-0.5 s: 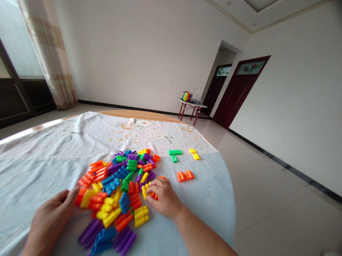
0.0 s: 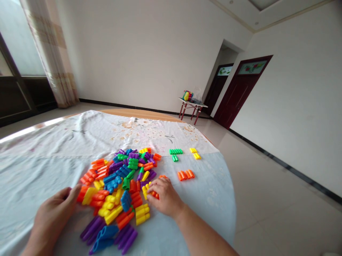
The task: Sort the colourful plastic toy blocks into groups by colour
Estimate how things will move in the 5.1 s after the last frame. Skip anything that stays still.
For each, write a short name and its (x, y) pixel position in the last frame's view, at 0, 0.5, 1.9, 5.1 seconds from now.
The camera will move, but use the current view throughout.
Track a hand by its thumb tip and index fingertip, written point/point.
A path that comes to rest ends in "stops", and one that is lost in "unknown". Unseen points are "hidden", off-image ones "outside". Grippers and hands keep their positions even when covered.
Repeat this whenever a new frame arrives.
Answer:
blue three-tube block: (126, 201) (126, 201) (125, 204) (209, 173)
yellow three-tube block: (146, 191) (147, 191) (155, 186) (155, 186)
right hand: (148, 197)/(148, 195) (150, 195)/(147, 191) (123, 214)/(119, 198) (166, 183)/(161, 181)

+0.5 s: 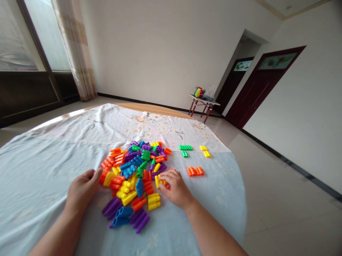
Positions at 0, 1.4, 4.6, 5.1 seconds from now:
blue three-tube block: (140, 188) (139, 190) (219, 171) (219, 171)
yellow three-tube block: (159, 181) (166, 177) stops
right hand: (161, 185)/(159, 181) (138, 198)/(134, 183) (176, 176)/(172, 173) (183, 172)/(179, 169)

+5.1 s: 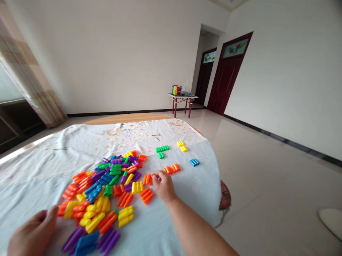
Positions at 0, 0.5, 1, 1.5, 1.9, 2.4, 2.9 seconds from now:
right hand: (154, 177)/(150, 175) (156, 173)/(153, 173) (153, 177)/(150, 177) (100, 198)/(87, 194) (117, 195)/(107, 198) (111, 213)/(100, 205) (109, 216)/(107, 204)

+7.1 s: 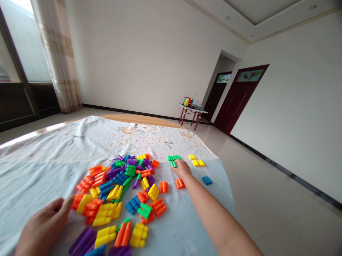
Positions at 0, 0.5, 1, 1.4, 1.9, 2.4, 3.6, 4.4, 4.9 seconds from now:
green two-tube block: (174, 164) (171, 156) stops
orange tube block: (93, 209) (93, 209) (93, 209) (93, 209) (93, 209) (93, 209) (93, 209) (82, 214) (135, 189)
right hand: (174, 168)/(174, 164) (173, 159)/(172, 156) (162, 167)/(161, 164) (143, 190)/(138, 186) (122, 180)/(123, 168) (137, 191)/(131, 184) (125, 205)/(118, 202) (77, 228)/(88, 209) (134, 198)/(134, 181)

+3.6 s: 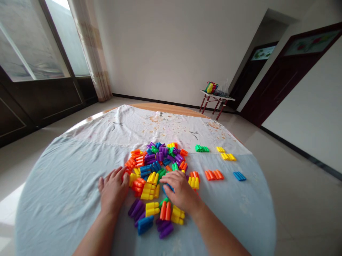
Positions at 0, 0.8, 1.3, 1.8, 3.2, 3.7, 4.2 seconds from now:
purple two-tube block: hidden hidden hidden hidden (183, 164) (209, 202) (210, 203)
orange tube block: (138, 186) (132, 186) (171, 173) (185, 176) hidden hidden hidden
right hand: (165, 186)/(159, 182) (130, 195)/(135, 183) (171, 181)/(170, 166) (188, 179)/(184, 168) (179, 162)/(175, 156) (193, 191)/(183, 185) (189, 201)/(185, 191)

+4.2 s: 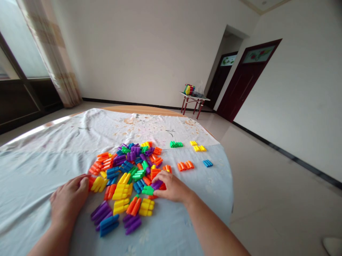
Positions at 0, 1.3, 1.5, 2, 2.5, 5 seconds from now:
purple two-tube block: (157, 184) (199, 187) (189, 194) stops
purple three-tube block: (132, 223) (132, 223) (132, 223) (132, 224) (132, 228) (196, 184)
right hand: (157, 194)/(152, 185) (200, 191)/(192, 179) (180, 187)/(176, 183) (132, 239)/(130, 225) outside/(133, 225) (198, 188)/(193, 175)

